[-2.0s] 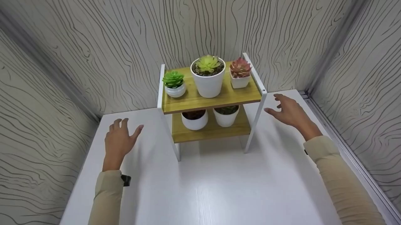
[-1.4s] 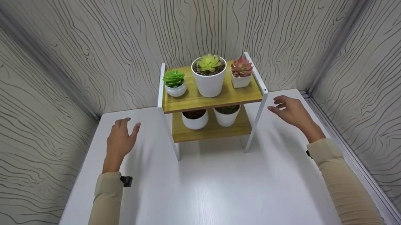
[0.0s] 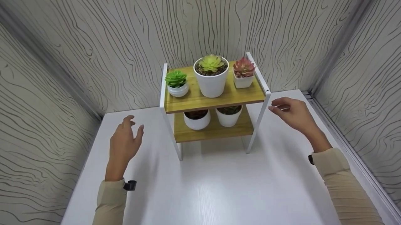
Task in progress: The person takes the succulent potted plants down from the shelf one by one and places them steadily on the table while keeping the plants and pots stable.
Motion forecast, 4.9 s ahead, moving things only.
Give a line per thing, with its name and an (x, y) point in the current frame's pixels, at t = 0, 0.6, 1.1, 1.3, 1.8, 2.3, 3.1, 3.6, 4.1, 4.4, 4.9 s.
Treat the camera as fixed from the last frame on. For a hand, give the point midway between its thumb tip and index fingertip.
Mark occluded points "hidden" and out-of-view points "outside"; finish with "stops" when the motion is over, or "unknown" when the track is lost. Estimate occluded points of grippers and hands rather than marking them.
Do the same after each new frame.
left hand: (143, 127) (146, 126) (150, 122) (151, 123) (153, 123) (163, 121) (178, 105) (184, 101) (185, 102) (188, 100) (192, 98)
right hand: (275, 111) (274, 112) (277, 111) (277, 112) (277, 114) (279, 113) (275, 117) (269, 118) (265, 120) stops

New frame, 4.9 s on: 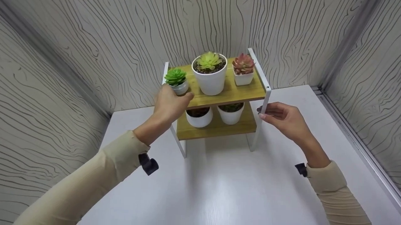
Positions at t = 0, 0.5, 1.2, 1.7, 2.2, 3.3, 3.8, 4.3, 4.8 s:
small green succulent in round white pot: (177, 83) (179, 80) (181, 78) (182, 77) (185, 77) (179, 69) (176, 74) (177, 90) (184, 114)
left hand: (191, 96) (187, 93) (188, 87) (189, 85) (193, 87) (187, 81) (185, 85) (187, 103) (195, 124)

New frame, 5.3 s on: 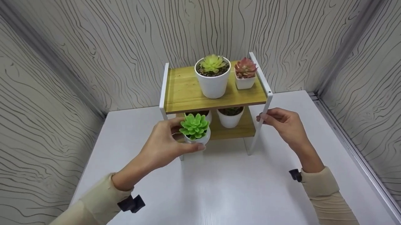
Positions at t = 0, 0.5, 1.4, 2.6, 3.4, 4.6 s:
small green succulent in round white pot: (195, 130) (191, 138) (174, 147) (154, 146) (150, 138) (152, 135)
left hand: (205, 140) (201, 147) (183, 154) (163, 153) (157, 144) (160, 143)

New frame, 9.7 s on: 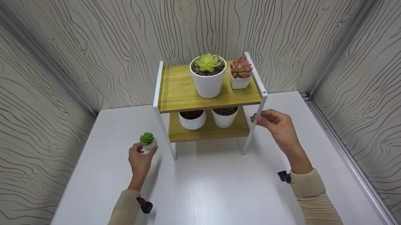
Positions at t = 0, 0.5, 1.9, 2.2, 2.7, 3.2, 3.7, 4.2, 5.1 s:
left hand: (156, 152) (169, 157) (187, 149) (187, 143) (189, 130) (189, 108) (193, 101) (198, 92) (209, 83)

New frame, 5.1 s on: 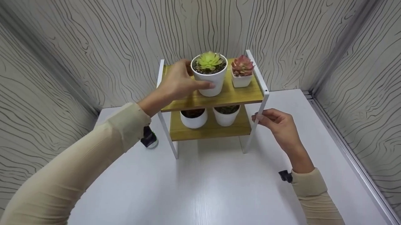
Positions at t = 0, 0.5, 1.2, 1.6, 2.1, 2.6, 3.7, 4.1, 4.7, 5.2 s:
yellow-green succulent in tall white pot: (209, 74) (210, 74) (210, 74) (210, 73) (205, 67) (207, 68) (212, 84) (215, 92) (218, 107) (220, 117)
left hand: (210, 81) (219, 80) (219, 78) (219, 80) (214, 74) (214, 76) (220, 90) (223, 99) (224, 114) (227, 125)

